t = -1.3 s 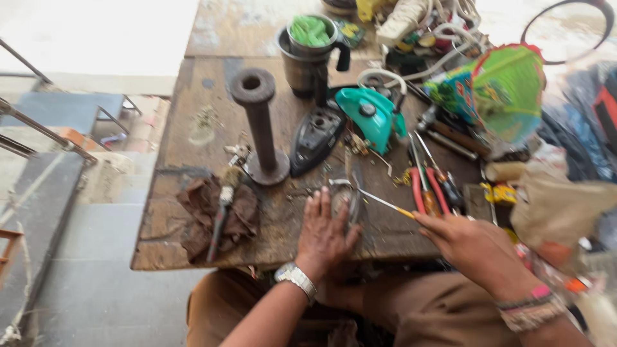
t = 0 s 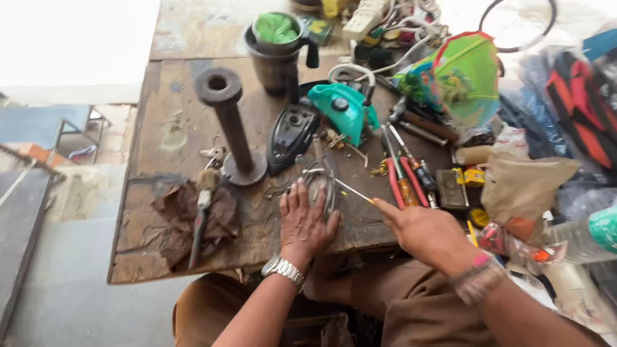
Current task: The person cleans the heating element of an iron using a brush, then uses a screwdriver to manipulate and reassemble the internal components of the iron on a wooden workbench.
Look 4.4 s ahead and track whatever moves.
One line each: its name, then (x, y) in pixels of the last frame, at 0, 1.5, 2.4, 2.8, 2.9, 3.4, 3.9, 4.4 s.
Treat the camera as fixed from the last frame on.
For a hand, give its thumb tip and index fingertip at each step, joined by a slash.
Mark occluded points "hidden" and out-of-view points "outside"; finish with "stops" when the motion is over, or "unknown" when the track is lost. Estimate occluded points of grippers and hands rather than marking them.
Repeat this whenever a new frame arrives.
red and yellow handled screwdriver: (374, 202) (352, 133) (352, 133) (352, 133) (352, 133) (352, 133) (352, 133) (371, 185)
left hand: (336, 216)/(319, 187) (341, 214)/(327, 186) (342, 210)/(329, 185) (344, 211)/(331, 184) (345, 209)/(331, 184) (347, 205)/(336, 178) (345, 210)/(334, 182) (342, 207)/(328, 182)
right hand: (389, 230)/(377, 203) (332, 168)/(330, 175) (340, 172)/(337, 171) (341, 179)/(340, 167) (363, 174)/(364, 155) (410, 202)/(411, 179) (398, 195)/(396, 172) (383, 217)/(384, 195)

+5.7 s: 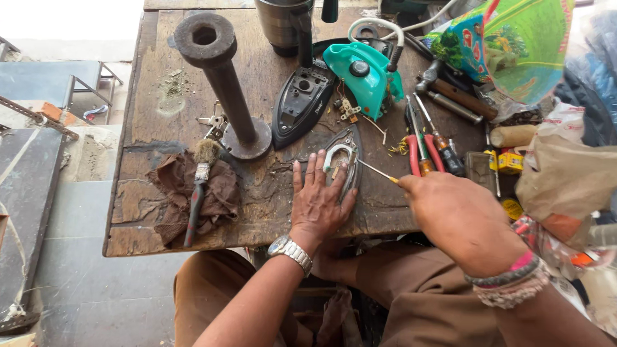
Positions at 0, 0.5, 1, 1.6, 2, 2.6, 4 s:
red and yellow handled screwdriver: (394, 180) (400, 181) (407, 163) (408, 146) (409, 136) (392, 163) (385, 171)
white U-shaped heating element: (337, 154) (329, 150) (328, 145) (331, 145) (322, 163) (325, 166) (368, 172)
left hand: (353, 190)/(343, 161) (349, 188)/(340, 160) (350, 185)/(339, 156) (350, 188)/(341, 159) (353, 189)/(345, 156) (356, 192)/(346, 159) (299, 174)/(295, 160)
right hand: (418, 199)/(408, 188) (413, 197)/(407, 184) (420, 184)/(408, 165) (348, 107)/(351, 106) (418, 139)/(419, 130) (396, 186)/(399, 167) (390, 189)/(386, 168)

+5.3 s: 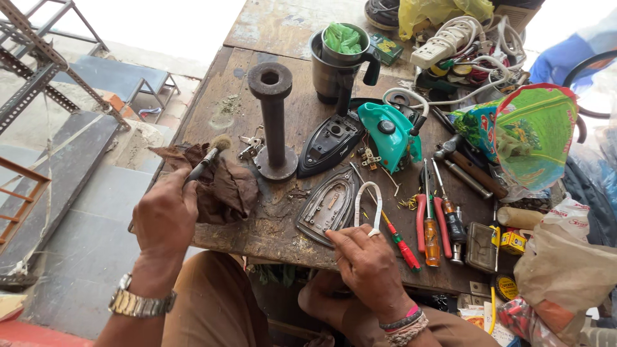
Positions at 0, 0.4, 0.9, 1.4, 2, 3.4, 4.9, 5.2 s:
metal iron soleplate: (329, 206) (329, 206) (329, 206) (329, 206) (331, 211) (344, 175) (358, 174) (360, 177)
paintbrush with dark handle: (202, 167) (186, 175) (350, 230) (381, 240) (393, 229) (424, 217) (375, 224) (355, 233)
brown cloth rag: (215, 183) (216, 192) (202, 189) (204, 196) stops
left hand: (192, 182)/(186, 168) (174, 196)/(183, 169) (316, 279)/(329, 250) (234, 201)/(206, 180) (321, 208)/(308, 191) (330, 187)/(331, 180) (327, 190)/(328, 175) (331, 195)/(337, 161)
right hand: (337, 248)/(329, 231) (339, 242)/(336, 227) (338, 244)/(339, 219) (359, 226)/(370, 222) (374, 214)/(380, 209) (424, 203)/(418, 184) (369, 221)/(369, 196) (348, 226)/(348, 205)

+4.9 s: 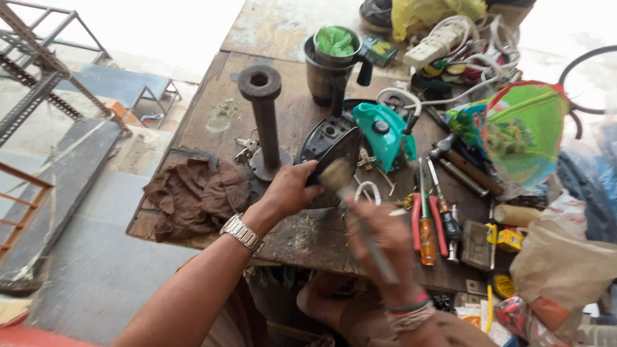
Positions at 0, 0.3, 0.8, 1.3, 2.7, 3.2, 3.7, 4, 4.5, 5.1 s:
metal iron soleplate: (335, 170) (336, 173) (333, 173) (332, 171) (331, 174) (328, 172) (327, 175) (326, 174) (337, 176) (422, 177)
paintbrush with dark handle: (360, 220) (341, 229) (361, 234) (374, 210) (325, 244) (389, 206) (360, 222) (370, 215) (395, 192) (455, 231)
left hand: (316, 188)/(316, 173) (319, 193)/(325, 159) (319, 191)/(322, 156) (317, 190)/(318, 163) (333, 170)/(335, 167) (323, 171)/(325, 157) (321, 174)/(324, 154) (321, 176)/(321, 153) (327, 184)/(337, 159) (350, 179)/(352, 158)
right hand: (354, 217)/(352, 192) (333, 222)/(332, 202) (344, 216)/(343, 209) (349, 217)/(349, 206) (329, 228)/(329, 223) (374, 202)/(379, 188) (347, 211)/(351, 205) (350, 208)/(354, 205) (377, 201)/(396, 171) (428, 196)/(432, 196)

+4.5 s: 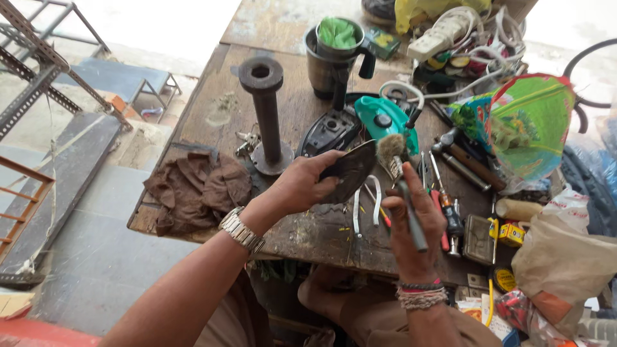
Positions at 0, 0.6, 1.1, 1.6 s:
metal iron soleplate: (347, 173) (433, 176) (478, 169) (473, 174)
paintbrush with dark handle: (404, 191) (465, 232) (498, 228) (494, 233)
left hand: (335, 182)/(345, 157) (359, 177)/(361, 156) (348, 214)/(348, 216) (363, 181)/(360, 178)
right hand: (386, 200)/(405, 170) (438, 196)/(442, 196) (481, 190)/(478, 192) (474, 200)/(475, 204)

